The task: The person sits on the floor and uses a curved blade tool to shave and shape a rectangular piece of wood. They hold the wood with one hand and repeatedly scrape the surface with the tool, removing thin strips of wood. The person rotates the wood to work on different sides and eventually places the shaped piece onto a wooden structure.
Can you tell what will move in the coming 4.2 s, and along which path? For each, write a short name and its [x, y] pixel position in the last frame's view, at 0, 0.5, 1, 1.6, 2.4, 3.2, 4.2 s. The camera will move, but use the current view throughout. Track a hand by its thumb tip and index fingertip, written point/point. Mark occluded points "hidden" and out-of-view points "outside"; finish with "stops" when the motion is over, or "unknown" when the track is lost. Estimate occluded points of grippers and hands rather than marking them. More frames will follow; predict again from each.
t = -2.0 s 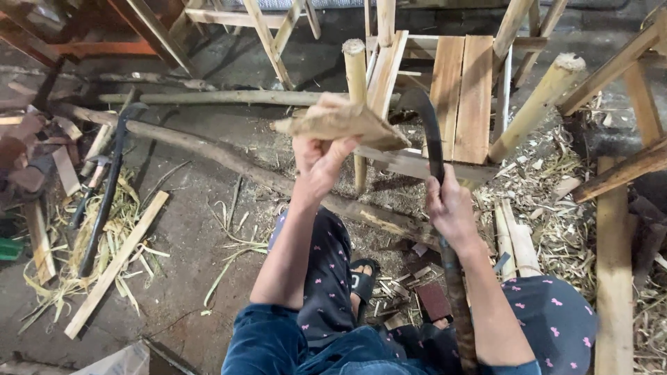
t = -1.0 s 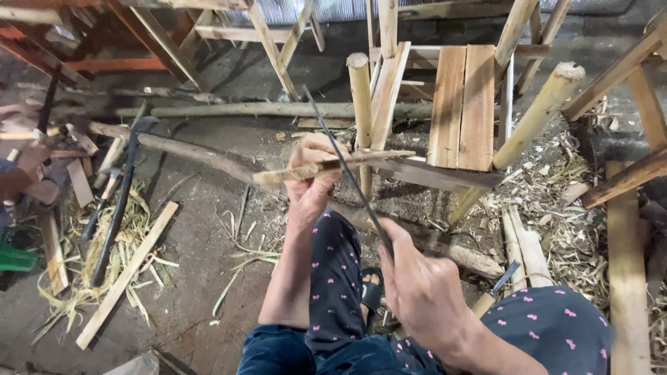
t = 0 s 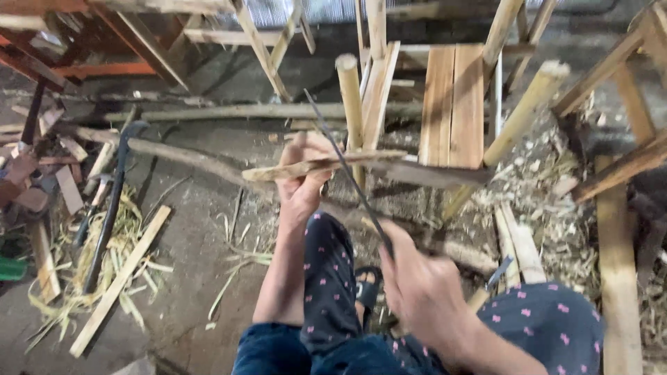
flat rectangular wooden plank: [321, 165] [322, 163] [320, 159] [318, 158] [321, 158] [317, 159] [317, 117]
hooked blade with long wrapped handle: [400, 266] [395, 254] [398, 238] [396, 243] [398, 239] [404, 226] [468, 225]
left hand: [329, 172]/[301, 135] [329, 172]/[304, 133] [327, 164]/[319, 160] [323, 161]/[319, 159] [324, 157]/[321, 154] [315, 163]/[309, 160] [357, 151]/[352, 135]
right hand: [386, 251]/[383, 216] [380, 241]/[380, 216] [392, 220]/[389, 200] [387, 233]/[380, 206] [388, 226]/[384, 200] [401, 220]/[393, 192] [449, 190]/[444, 177]

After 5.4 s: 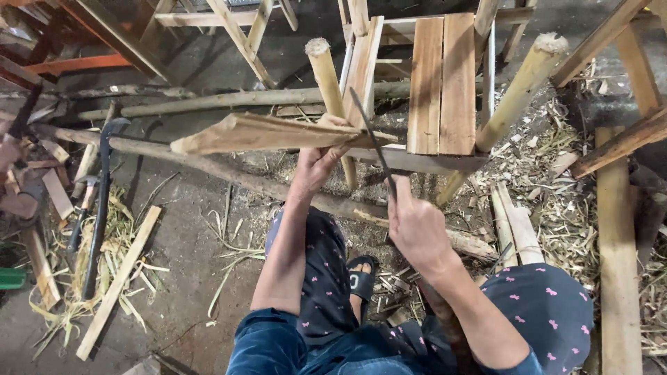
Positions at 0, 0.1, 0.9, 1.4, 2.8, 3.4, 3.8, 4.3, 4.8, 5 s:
flat rectangular wooden plank: [292, 134] [288, 137] [284, 141] [281, 138] [290, 149] [291, 143] [287, 144] [282, 148] [256, 100] [263, 100]
hooked blade with long wrapped handle: [403, 217] [401, 222] [403, 212] [411, 225] [410, 208] [411, 210] [413, 208] [406, 222] [455, 220] [455, 219]
left hand: [351, 144]/[355, 135] [348, 146]/[350, 131] [344, 144]/[352, 135] [350, 146]/[355, 142] [348, 152]/[356, 142] [344, 156]/[349, 153] [342, 155]/[347, 148] [349, 152]/[348, 164] [309, 122]/[302, 104] [302, 119]/[296, 102]
right hand: [393, 195]/[388, 183] [388, 199]/[383, 186] [391, 192]/[388, 177] [394, 202]/[388, 185] [395, 190]/[393, 182] [389, 189]/[394, 180] [395, 189]/[398, 180] [390, 203]/[383, 187] [437, 184]/[428, 176] [441, 187]/[430, 174]

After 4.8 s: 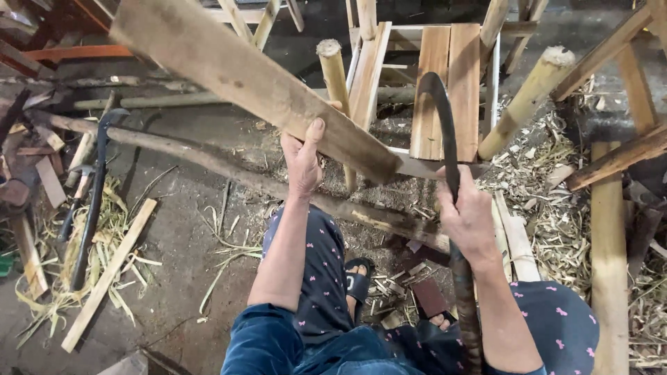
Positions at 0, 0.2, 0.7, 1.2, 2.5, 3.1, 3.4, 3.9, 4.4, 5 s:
flat rectangular wooden plank: [269, 94] [276, 94] [278, 95] [281, 105] [227, 113] [233, 106] [298, 103] [315, 121] [315, 135] [313, 129]
hooked blade with long wrapped handle: [459, 221] [459, 221] [444, 222] [404, 221] [419, 217] [456, 218] [444, 228] [454, 238] [454, 240] [476, 240]
left hand: [320, 118]/[314, 100] [313, 115]/[307, 97] [316, 118]/[307, 107] [341, 143]/[331, 130] [295, 134]/[276, 127] [272, 131]/[259, 125] [317, 121]/[305, 107] [326, 125]/[315, 117] [322, 135]/[313, 127] [312, 129]/[310, 121]
right hand: [442, 185]/[434, 176] [446, 188]/[436, 174] [423, 182]/[412, 177] [394, 194]/[391, 184] [409, 200]/[409, 187] [434, 185]/[428, 175] [410, 199]/[410, 191] [425, 197]/[430, 206] [422, 196]/[433, 211] [446, 197]/[452, 229]

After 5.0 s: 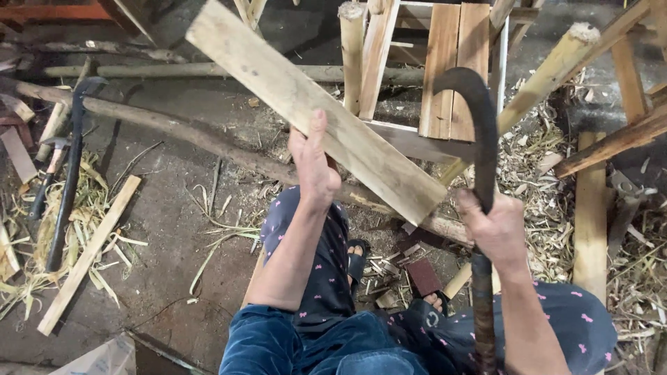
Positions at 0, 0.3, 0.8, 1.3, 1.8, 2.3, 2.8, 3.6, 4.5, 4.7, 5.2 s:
flat rectangular wooden plank: [318, 115] [348, 104] [360, 110] [380, 137] [366, 219] [366, 240] [362, 249] [367, 257] [362, 251] [362, 250] [362, 256]
hooked blade with long wrapped handle: [483, 234] [487, 235] [481, 243] [494, 248] [508, 261] [500, 280] [520, 278] [532, 286] [486, 302] [490, 295] [498, 286]
left hand: [317, 114]/[314, 105] [363, 121]/[355, 111] [361, 116]/[357, 101] [377, 83]/[343, 47] [427, 178]/[445, 185] [430, 204]/[451, 200] [426, 222]/[444, 213] [423, 223]/[440, 201] [409, 210]/[423, 192] [411, 211]/[426, 193] [412, 217]/[427, 199]
right hand: [454, 191]/[459, 222] [460, 195]/[458, 182] [449, 213]/[455, 217] [479, 212]/[472, 233] [502, 213]/[498, 221] [488, 244]/[492, 239] [510, 235]/[516, 236] [510, 226]/[507, 224] [472, 287]/[473, 272] [476, 282]/[481, 259] [480, 270]/[491, 251]

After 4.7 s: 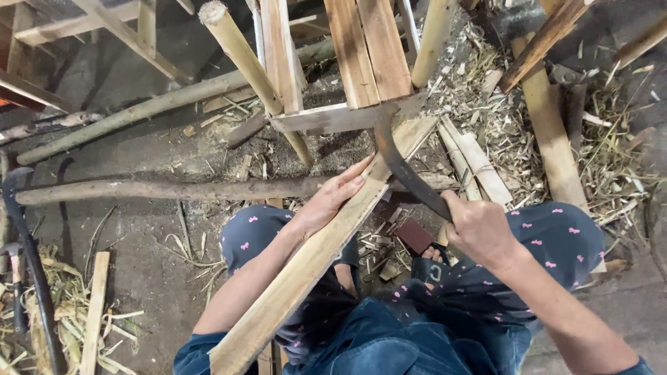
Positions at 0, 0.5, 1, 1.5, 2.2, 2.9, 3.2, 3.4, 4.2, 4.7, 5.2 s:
flat rectangular wooden plank: [331, 240] [334, 244] [331, 239] [329, 242] [333, 239] [337, 236] [338, 238] [344, 244] [332, 239] [339, 242] [346, 239]
hooked blade with long wrapped handle: [469, 227] [473, 215] [467, 224] [467, 220] [463, 225] [472, 212] [479, 205] [515, 188] [480, 219] [473, 225] [501, 214]
left hand: [360, 184]/[370, 160] [365, 188]/[375, 165] [367, 185]/[379, 162] [364, 188]/[375, 165] [361, 186]/[371, 159] [364, 193]/[375, 164] [368, 189]/[377, 163] [375, 194]/[387, 170] [369, 188]/[389, 169] [373, 189]/[388, 170] [374, 200]/[395, 176]
right hand: [452, 220]/[448, 197] [452, 208]/[454, 186] [438, 215]/[445, 193] [456, 206]/[450, 189] [446, 213]/[447, 209] [455, 204]/[457, 194] [465, 194]/[467, 177] [492, 167]/[502, 163] [459, 215]/[461, 195] [452, 209]/[452, 203] [481, 190]/[481, 177]

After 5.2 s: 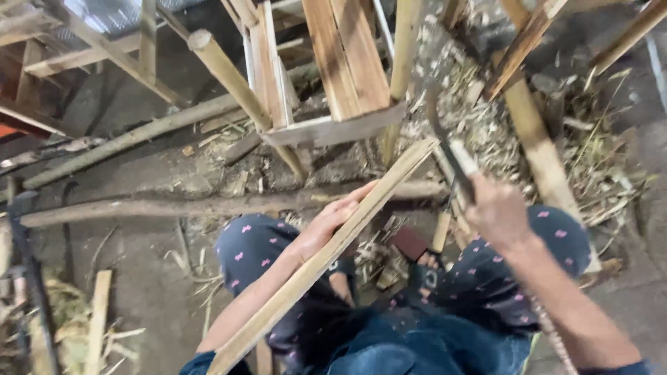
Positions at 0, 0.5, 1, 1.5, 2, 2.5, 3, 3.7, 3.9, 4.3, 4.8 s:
flat rectangular wooden plank: [333, 250] [325, 247] [318, 259] [327, 270] [322, 268] [325, 265] [321, 259] [303, 249] [306, 248] [338, 247] [372, 205]
hooked blade with long wrapped handle: [486, 217] [493, 207] [442, 246] [437, 270] stops
left hand: [357, 210]/[379, 186] [349, 207]/[341, 230] [350, 216]/[375, 199] [357, 232]/[375, 200] [353, 227]/[369, 191] [352, 228]/[368, 189] [343, 221]/[359, 184] [336, 210]/[363, 188] [344, 207]/[372, 190] [344, 208]/[366, 189] [340, 217]/[366, 179]
right hand: [467, 195]/[466, 182] [454, 191]/[474, 150] [413, 219]/[420, 194] [416, 240]/[418, 231] [459, 154]/[444, 152] [445, 186]/[434, 194] [561, 152]/[574, 158] [514, 146]/[523, 160] [447, 165]/[459, 147] [412, 165]/[410, 160] [423, 165]/[445, 138]

